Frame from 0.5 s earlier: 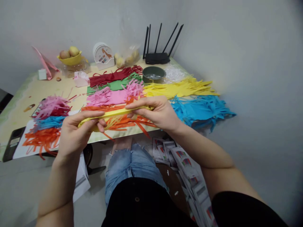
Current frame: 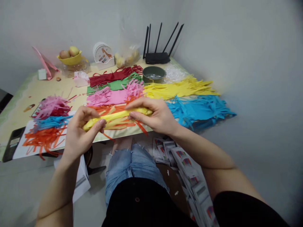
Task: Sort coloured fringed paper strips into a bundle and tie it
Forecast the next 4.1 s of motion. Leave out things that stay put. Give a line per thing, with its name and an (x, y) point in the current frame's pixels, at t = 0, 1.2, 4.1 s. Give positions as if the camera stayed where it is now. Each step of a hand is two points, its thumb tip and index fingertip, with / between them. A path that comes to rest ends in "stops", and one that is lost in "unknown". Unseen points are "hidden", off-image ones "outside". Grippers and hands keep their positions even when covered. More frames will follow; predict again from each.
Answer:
yellow fringed paper strip: (116, 116) (118, 116) (98, 87)
left hand: (105, 121)/(100, 118) (114, 120)/(112, 125) (95, 74)/(91, 76)
right hand: (129, 115)/(125, 113) (130, 117)/(120, 113) (150, 72)/(149, 73)

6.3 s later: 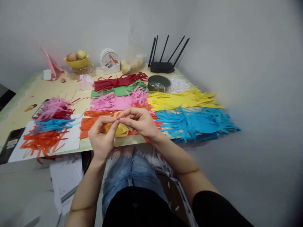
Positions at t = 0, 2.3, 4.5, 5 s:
yellow fringed paper strip: (119, 127) hidden (55, 98) (55, 98)
yellow fringed paper strip: (181, 100) (190, 91) hidden (112, 100)
left hand: (119, 121)/(116, 121) (182, 98)/(184, 99) unknown

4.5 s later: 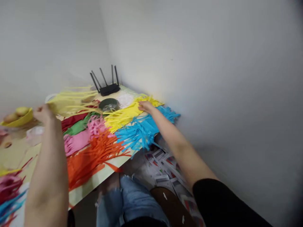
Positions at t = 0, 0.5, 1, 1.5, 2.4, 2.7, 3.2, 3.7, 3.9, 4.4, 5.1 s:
yellow fringed paper strip: hidden (42, 169) (34, 185) (31, 199) (40, 204) (50, 191) (48, 187) (56, 198) (58, 198) (65, 189) (60, 192)
right hand: (135, 106)/(137, 104) (54, 164)/(45, 156) (49, 171)/(47, 170) (70, 170)/(56, 187) (59, 186)/(69, 182) (57, 187)/(67, 181) (61, 183)/(66, 176) (80, 184)/(75, 192) (74, 195)/(76, 193) (73, 186)/(78, 179) (70, 187)/(72, 180)

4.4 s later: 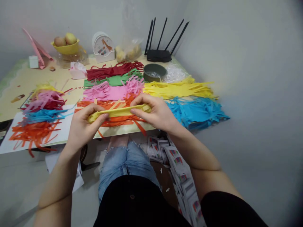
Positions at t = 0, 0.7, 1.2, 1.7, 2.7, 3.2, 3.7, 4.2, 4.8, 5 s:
yellow fringed paper strip: (119, 112) (117, 111) (118, 110) (117, 110) (115, 106) (116, 105) (117, 99) stops
left hand: (108, 116)/(105, 114) (106, 116)/(102, 122) (107, 117)/(107, 110) (107, 116)/(101, 119) (103, 111)/(105, 112) (115, 108)/(119, 106) (115, 102)/(116, 103) (113, 103)/(111, 108) (107, 102)/(109, 99) (106, 104)/(109, 102)
right hand: (130, 112)/(132, 110) (130, 111)/(127, 108) (129, 112)/(125, 108) (127, 111)/(122, 106) (130, 106)/(123, 109) (128, 104)/(119, 106) (121, 100)/(118, 101) (121, 99)/(121, 103) (122, 100)/(115, 97) (125, 100)/(118, 99)

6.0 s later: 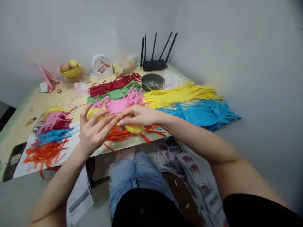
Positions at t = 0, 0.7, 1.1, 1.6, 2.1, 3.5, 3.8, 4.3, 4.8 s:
yellow fringed paper strip: (117, 120) (109, 98) (113, 102) (118, 101) (120, 101) (116, 100) (116, 102) (117, 105) (117, 121)
left hand: (111, 123)/(120, 121) (109, 96)/(114, 94) (114, 88)/(113, 98) (120, 92)/(117, 98) (119, 90)/(120, 94) (118, 86)/(116, 88) (118, 87)/(116, 88) (120, 95)/(119, 96) (116, 113)/(115, 114)
right hand: (120, 125)/(118, 126) (108, 99)/(108, 96) (113, 90)/(111, 90) (119, 89)/(118, 91) (123, 83)/(122, 84) (144, 75)/(142, 75) (151, 75)/(150, 75) (122, 93)/(121, 93) (118, 111)/(117, 109)

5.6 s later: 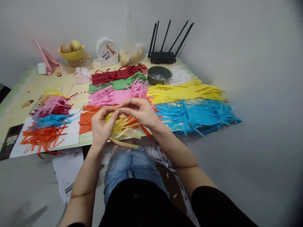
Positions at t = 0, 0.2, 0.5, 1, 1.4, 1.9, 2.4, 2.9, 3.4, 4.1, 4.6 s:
yellow fringed paper strip: (121, 124) (123, 127) (121, 125) (122, 126) (123, 128) (121, 130) (118, 129) (54, 88) (59, 89) stops
green fringed paper strip: (119, 84) (119, 84) (119, 84) (119, 84) (119, 84) (119, 84) (119, 84) (119, 84) (119, 84) (121, 82) (119, 73)
left hand: (121, 111)/(118, 111) (121, 112)/(116, 113) (119, 116)/(115, 117) (120, 119)/(118, 119) (120, 120)/(116, 122) (118, 120)/(113, 121) (112, 120)/(108, 120) (47, 80)/(51, 82) (104, 82)/(107, 82) (118, 85)/(119, 86) (103, 69)/(103, 69)
right hand: (119, 111)/(118, 110) (119, 111)/(120, 109) (119, 114)/(120, 113) (119, 118)/(119, 118) (120, 118)/(119, 119) (118, 115)/(119, 117) (116, 109)/(118, 109) (125, 113)/(123, 113) (125, 85)/(124, 86) (127, 83)/(126, 83) (115, 86)/(114, 82)

